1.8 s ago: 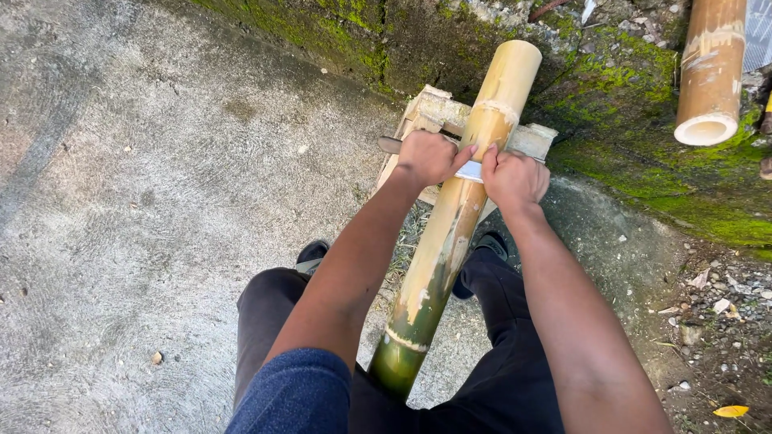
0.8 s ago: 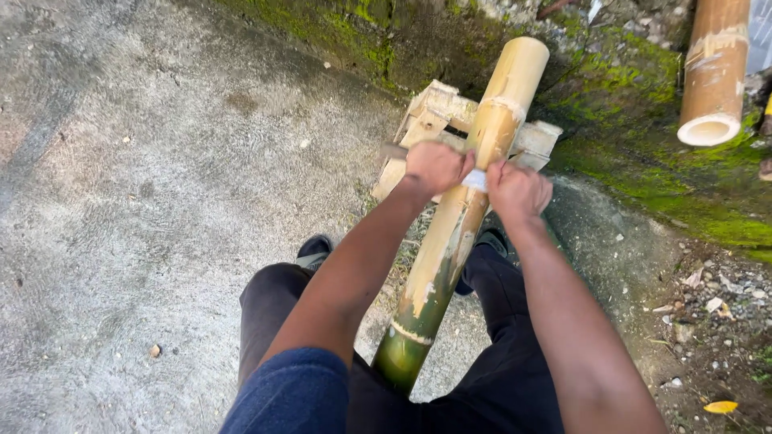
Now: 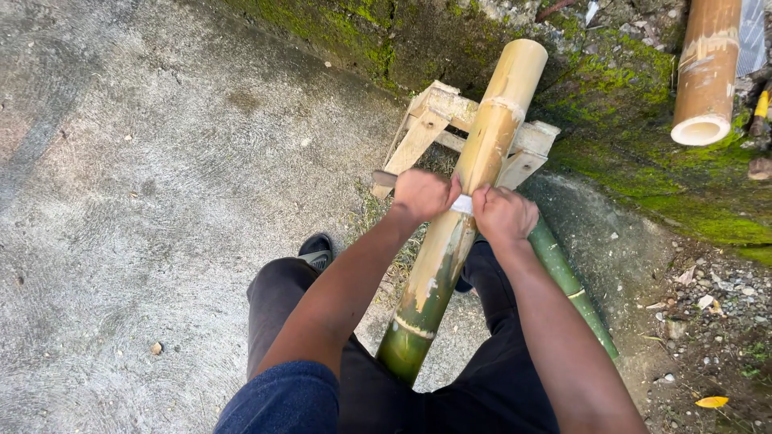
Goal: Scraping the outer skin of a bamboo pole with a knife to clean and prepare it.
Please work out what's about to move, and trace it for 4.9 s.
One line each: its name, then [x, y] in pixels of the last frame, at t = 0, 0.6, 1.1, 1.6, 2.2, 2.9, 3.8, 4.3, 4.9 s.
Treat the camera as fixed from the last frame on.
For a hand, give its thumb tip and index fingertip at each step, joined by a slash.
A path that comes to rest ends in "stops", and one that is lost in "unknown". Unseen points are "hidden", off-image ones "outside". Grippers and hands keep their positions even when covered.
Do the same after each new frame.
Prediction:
knife with wooden handle: [451, 200] [452, 190] [449, 193] [447, 205] [444, 221] [448, 201] [441, 223] [450, 198] [449, 206]
left hand: [459, 179]/[434, 202] [460, 170]/[435, 191] [456, 173]/[434, 194] [454, 184]/[433, 207] [450, 202]/[426, 226] [457, 183]/[430, 205] [449, 206]/[421, 226] [457, 179]/[434, 201] [458, 183]/[434, 206]
right hand: [485, 185]/[487, 206] [487, 176]/[490, 198] [483, 180]/[485, 199] [481, 194]/[483, 210] [478, 206]/[480, 221] [482, 186]/[484, 206] [476, 209]/[478, 230] [484, 182]/[487, 201] [484, 193]/[483, 209]

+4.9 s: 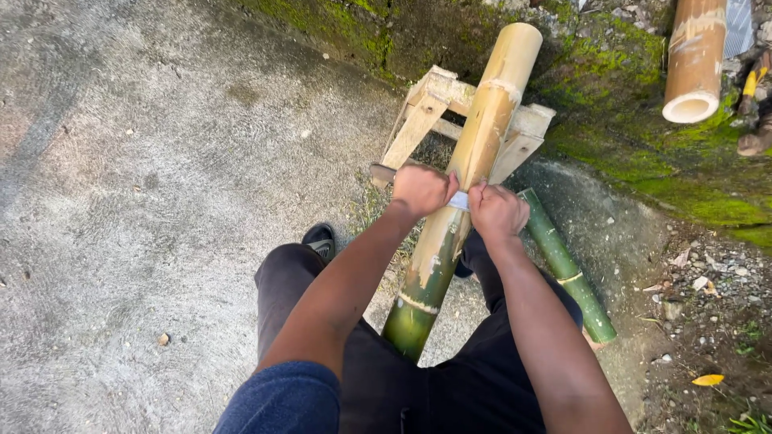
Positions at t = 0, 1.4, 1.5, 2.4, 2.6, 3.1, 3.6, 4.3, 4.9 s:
knife with wooden handle: [448, 197] [428, 251] [427, 256] [428, 256] [424, 274] [428, 265] [475, 219] [511, 170] [532, 163]
partly scraped green bamboo pole: [462, 193] [462, 193] [462, 193] [462, 193] [462, 193] [462, 193] [462, 193] [495, 169] [477, 180]
left hand: [455, 173]/[432, 197] [434, 234]/[406, 253] [433, 238]/[409, 256] [434, 237]/[410, 257] [430, 256]/[408, 271] [434, 249]/[410, 265] [482, 222]/[476, 191] [502, 233]/[497, 214] [453, 263]/[476, 243]
right hand: [480, 183]/[480, 199] [461, 237]/[464, 254] [457, 241]/[462, 259] [460, 242]/[463, 258] [456, 260]/[459, 276] [457, 255]/[462, 271] [498, 211]/[492, 239] [526, 187]/[511, 210] [539, 181]/[527, 200]

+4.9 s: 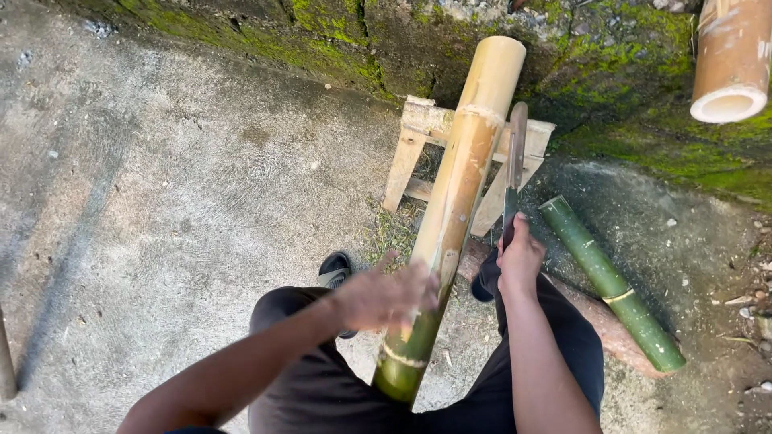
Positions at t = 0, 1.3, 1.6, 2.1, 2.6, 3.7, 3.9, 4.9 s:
knife with wooden handle: [511, 193] [525, 191] [498, 189] [483, 109] [472, 113] stops
left hand: [412, 322]/[440, 296] [436, 203]/[424, 225] [441, 165]/[437, 157] [507, 90]/[465, 111] [483, 84]/[451, 118] [474, 84]/[449, 113] [473, 84]/[449, 113] [471, 89]/[447, 121]
right hand: [521, 214]/[507, 238] [526, 216]/[512, 238] [507, 211]/[494, 226] [520, 78]/[525, 110] [509, 89]/[511, 113] stops

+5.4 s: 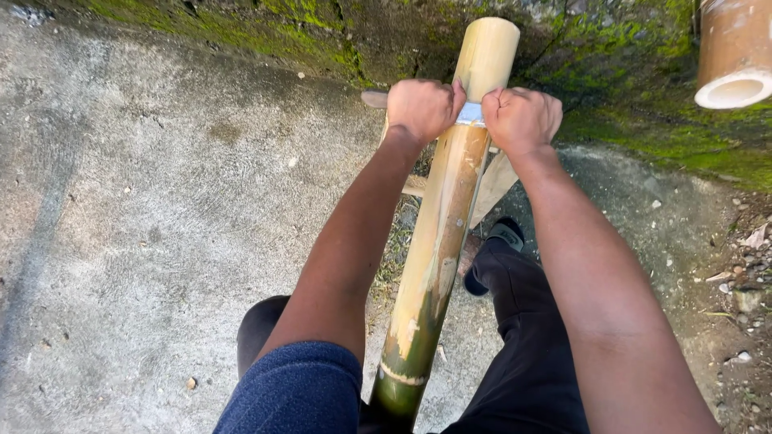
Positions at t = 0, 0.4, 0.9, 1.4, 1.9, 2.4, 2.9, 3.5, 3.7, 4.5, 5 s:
knife with wooden handle: [460, 112] [459, 121] [456, 137] [452, 159] [445, 187] [443, 199] [435, 235] [417, 303] [412, 321] [406, 341] [527, 183]
left hand: [460, 84]/[438, 116] [459, 94]/[439, 123] [457, 109]/[437, 139] [452, 135]/[430, 163] [444, 163]/[420, 192] [441, 176]/[420, 200] [434, 214]/[411, 235] [417, 281]/[395, 299] [411, 297]/[391, 318] [410, 317]/[393, 325] [415, 347]/[441, 328]
right hand: [497, 89]/[502, 111] [494, 96]/[498, 116] [492, 115]/[497, 132] [487, 137]/[491, 158] [480, 167]/[483, 187] [477, 182]/[480, 199] [468, 219]/[471, 237] [451, 290]/[455, 305] [446, 308]/[450, 320] [425, 352]/[448, 355] [529, 221]/[526, 234]

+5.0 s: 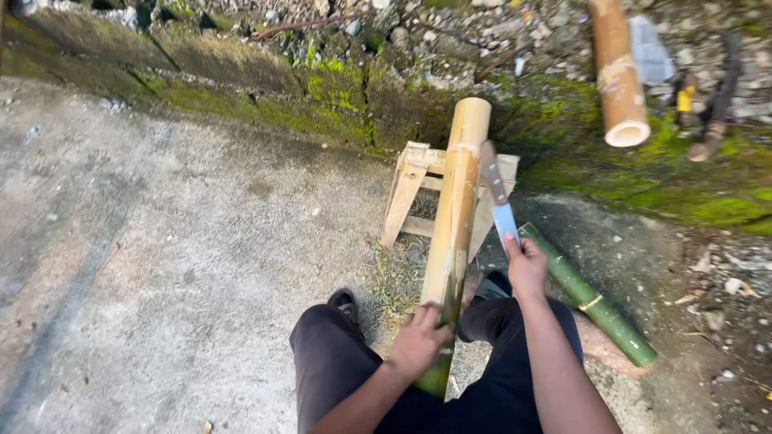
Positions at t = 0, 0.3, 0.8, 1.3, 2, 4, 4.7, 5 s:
knife with wooden handle: [501, 207] [503, 184] [483, 186] [497, 179] [495, 220] [514, 153] [481, 147] [483, 150]
partly scraped green bamboo pole: [449, 247] [451, 223] [454, 215] [461, 217] [452, 225] [470, 223] stops
left hand: [429, 344]/[448, 325] [398, 245]/[384, 232] [472, 246]/[432, 210] [480, 251]/[438, 210] [475, 255]/[433, 215] unknown
right hand: [506, 234]/[506, 247] [502, 211]/[497, 224] [492, 202]/[492, 213] [504, 202]/[501, 211] [506, 246]/[505, 252] [530, 181]/[528, 186] [504, 131]/[510, 152] [507, 136]/[508, 151]

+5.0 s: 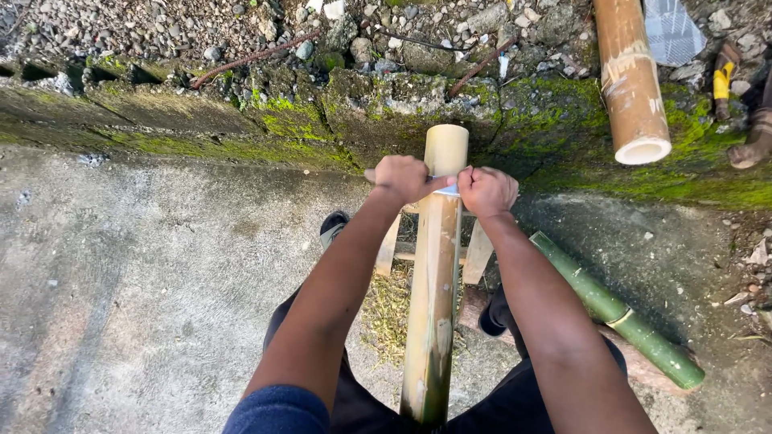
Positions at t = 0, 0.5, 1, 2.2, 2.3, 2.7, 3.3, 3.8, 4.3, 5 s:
knife with wooden handle: [438, 187] [437, 191] [438, 197] [436, 217] [436, 218] [435, 220] [431, 241] [434, 185] [436, 190] [436, 200]
left hand: [452, 182]/[412, 189] [454, 180]/[423, 192] [454, 189]/[422, 203] [447, 206]/[417, 221] [447, 206]/[417, 221] [446, 208]/[417, 223] [443, 233]/[413, 245] [441, 167]/[417, 188] [438, 172]/[419, 193] [437, 178]/[418, 201]
right hand: [466, 167]/[470, 183] [462, 172]/[467, 180] [461, 181]/[468, 190] [459, 201]/[461, 208] [459, 201]/[461, 209] [458, 204]/[460, 212] [456, 222]/[462, 238] [464, 166]/[467, 183] [463, 172]/[467, 184] [463, 179]/[468, 194]

